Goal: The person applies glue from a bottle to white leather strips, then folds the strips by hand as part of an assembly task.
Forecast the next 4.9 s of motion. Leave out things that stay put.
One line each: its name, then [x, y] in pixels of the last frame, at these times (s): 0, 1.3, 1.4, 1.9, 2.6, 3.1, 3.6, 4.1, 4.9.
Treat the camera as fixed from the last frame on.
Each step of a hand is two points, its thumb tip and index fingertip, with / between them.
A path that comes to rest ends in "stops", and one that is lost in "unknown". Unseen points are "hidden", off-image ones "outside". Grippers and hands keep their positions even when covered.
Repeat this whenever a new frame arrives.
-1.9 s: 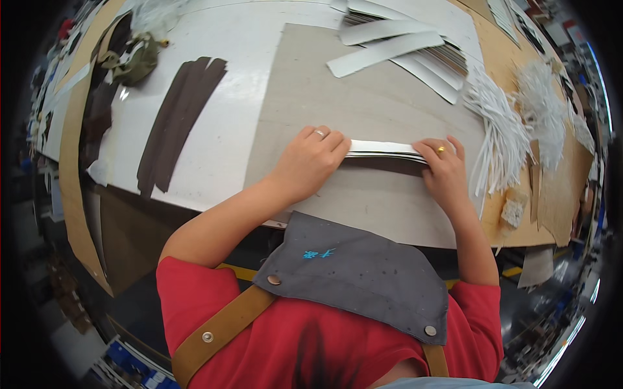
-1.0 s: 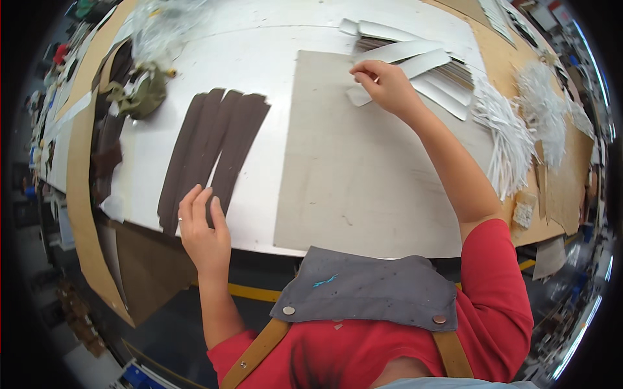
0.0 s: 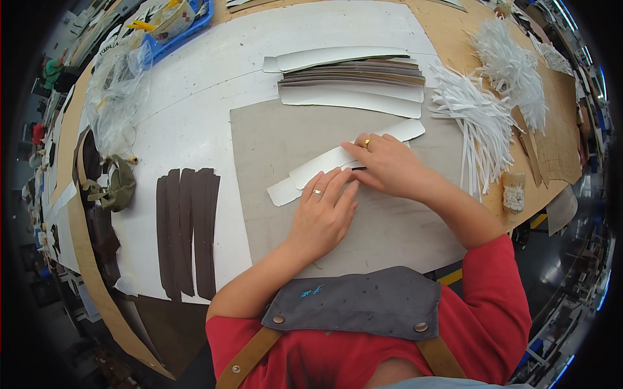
white leather strip: [326, 176] [349, 247] [353, 249] [366, 259] stops
white leather strip: [352, 153] [366, 214] [363, 217] [367, 220] [367, 220] [367, 220] [367, 220] [367, 220] [362, 235]
white leather strip: hidden [359, 169] [359, 169] [356, 178] [360, 186] [362, 190] [362, 190] [362, 190] [346, 217]
white leather strip: hidden [355, 154] [355, 154] [355, 154] [351, 142] [346, 138] [345, 139] [336, 135] [334, 136]
white leather strip: hidden [359, 146] [359, 146] [359, 146] [359, 146] [359, 146] [345, 126] [332, 118] [332, 118]
left hand: [349, 205]/[354, 182] [360, 281]/[372, 257] [363, 284]/[376, 262] [356, 255]/[370, 233] [325, 176]/[322, 144] [319, 170]/[307, 137] [318, 172]/[304, 139] [312, 169]/[296, 137] [360, 279]/[371, 249]
right hand: [360, 161]/[348, 137] [376, 213]/[376, 204] [372, 218]/[371, 208] [384, 190]/[371, 178] [367, 187]/[362, 155] [410, 144]/[424, 122] [358, 124]/[362, 121] [362, 165]/[353, 140] [378, 204]/[376, 202]

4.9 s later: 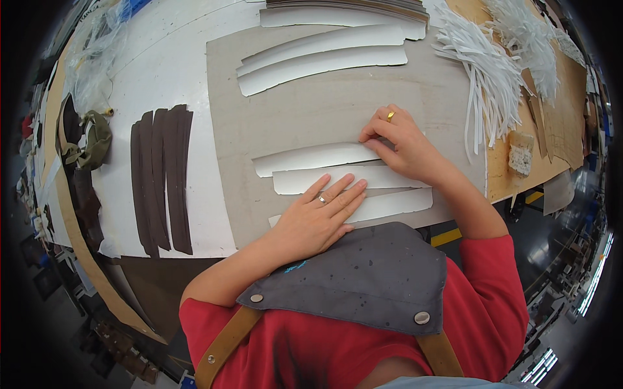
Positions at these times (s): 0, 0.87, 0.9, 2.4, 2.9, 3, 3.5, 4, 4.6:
white leather strip: [334, 155] [348, 143] [349, 143] stops
white leather strip: [322, 63] [322, 61] [321, 60] [342, 100] [345, 101] [345, 101] [342, 99] [343, 106] [345, 113]
white leather strip: [320, 47] [320, 47] [320, 47] [320, 47] [320, 50] [321, 48] [425, 3] outside [339, 80]
left hand: [349, 228]/[362, 193] [341, 189]/[344, 152] [343, 189]/[346, 152] [348, 154]/[343, 118] [341, 144]/[330, 110] [341, 143]/[329, 110] [339, 138]/[338, 108] [342, 150]/[340, 117] [346, 155]/[342, 119]
right hand: [371, 142]/[369, 140] [374, 66]/[362, 58] [375, 67]/[363, 58] [401, 119]/[377, 108] [352, 55]/[341, 48] [351, 50]/[343, 45] outside/[450, 4] [413, 18]/[399, 4] [367, 112]/[362, 79]

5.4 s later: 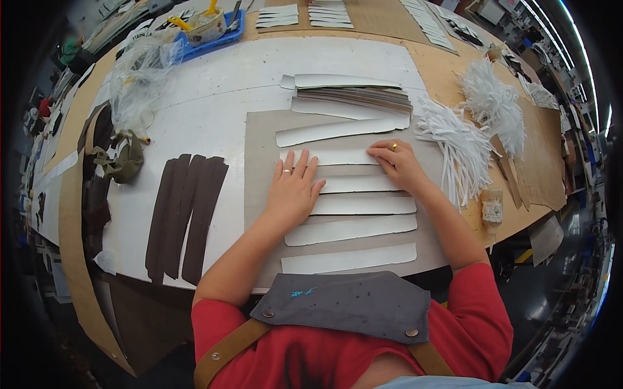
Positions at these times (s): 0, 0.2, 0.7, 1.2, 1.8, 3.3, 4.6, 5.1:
white leather strip: [336, 130] [336, 130] [344, 125] [343, 120] [327, 121] stops
plastic glue bottle with nozzle: [492, 208] [492, 208] [490, 207] [499, 203] [492, 145] [377, 113] [360, 97] [372, 97]
left hand: [319, 180]/[312, 157] [315, 170]/[308, 150] [288, 131]/[285, 126] [289, 129]/[282, 116] [309, 196]/[305, 173] [292, 188]/[298, 176] [300, 189]/[302, 179] [318, 215]/[322, 200]
right hand: [379, 160]/[372, 151] [404, 155]/[409, 150] [501, 194]/[509, 192] [498, 203]/[496, 202] [512, 148]/[484, 133] [391, 113]/[382, 105] [371, 103]/[365, 95] [392, 97]/[375, 93]

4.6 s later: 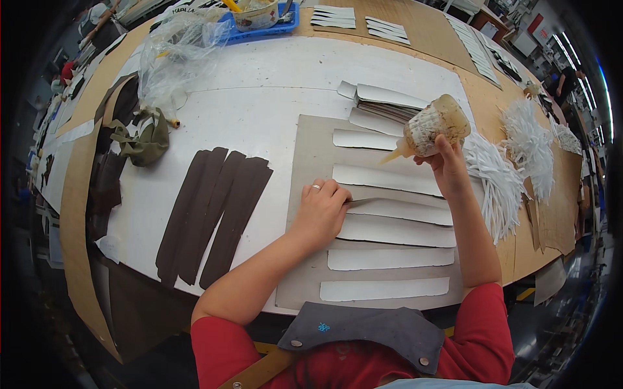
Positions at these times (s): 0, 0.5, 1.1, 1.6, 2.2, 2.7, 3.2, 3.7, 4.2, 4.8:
plastic glue bottle with nozzle: [434, 127] [445, 130] [424, 128] [415, 124] [405, 114] [388, 124] [380, 129] [395, 134] [436, 146] [477, 164]
left hand: [344, 208]/[348, 198] [360, 238]/[367, 224] [344, 204]/[349, 189] [341, 203]/[347, 186] [337, 198]/[345, 185] [336, 198]/[346, 185] [335, 198]/[346, 184] [333, 197]/[346, 182] [328, 195]/[344, 179] [322, 194]/[338, 176]
right hand: [439, 134]/[427, 122] [459, 132]/[438, 122] [433, 124]/[419, 117] [419, 125]/[410, 118] [415, 113]/[402, 105] [389, 129]/[388, 112] [374, 144]/[377, 115] [388, 155]/[395, 117] [426, 162]/[438, 127] [464, 174]/[485, 143]

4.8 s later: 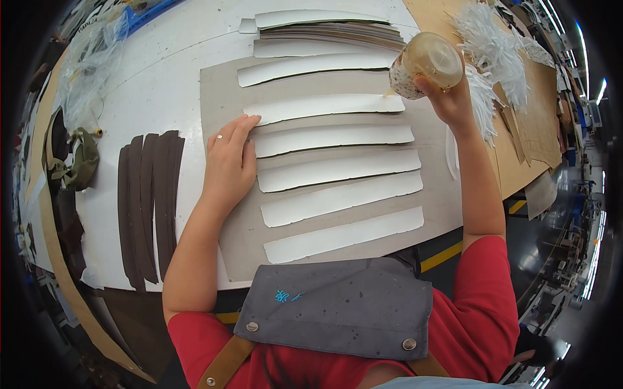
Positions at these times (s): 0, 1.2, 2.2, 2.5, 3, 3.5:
plastic glue bottle with nozzle: [425, 66] [301, 73] [386, 80] [428, 88] [504, 100] [464, 82]
left hand: [245, 144]/[256, 119] [285, 173]/[278, 153] [280, 168]/[277, 152] [277, 164]/[274, 152] [277, 169]/[272, 152] [275, 178]/[272, 159]
right hand: [410, 80]/[430, 40] [280, 111]/[291, 55] [362, 109]/[382, 60] [406, 107]/[425, 72] [516, 98]/[495, 86] [490, 80]/[455, 68]

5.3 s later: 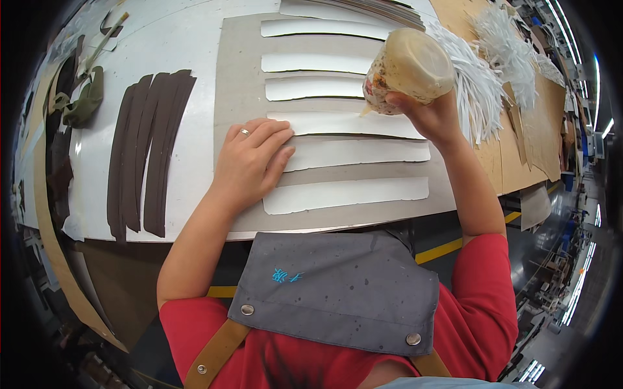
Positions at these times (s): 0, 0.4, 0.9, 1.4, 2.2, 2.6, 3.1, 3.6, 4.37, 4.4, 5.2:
plastic glue bottle with nozzle: [408, 72] [462, 94] [463, 77] [323, 85] [433, 105] [480, 120] [433, 99] [309, 135] [424, 141] [428, 143] [524, 143]
left hand: [286, 150]/[289, 134] [283, 148]/[287, 133] [281, 153]/[286, 136] [285, 190]/[287, 170] [281, 189]/[282, 171] [276, 187]/[280, 170] [276, 208]/[280, 191] [293, 226]/[294, 210] [285, 224]/[289, 210] [284, 224]/[287, 211] [277, 230]/[287, 216]
right hand: [381, 100]/[399, 52] [438, 109]/[457, 77] [483, 74]/[452, 65] [297, 128]/[303, 70] [405, 130]/[424, 84] [464, 131]/[480, 104] [457, 102]/[420, 79] [284, 193]/[291, 104] [387, 182]/[415, 111] [392, 182]/[421, 112] [537, 139]/[523, 130]

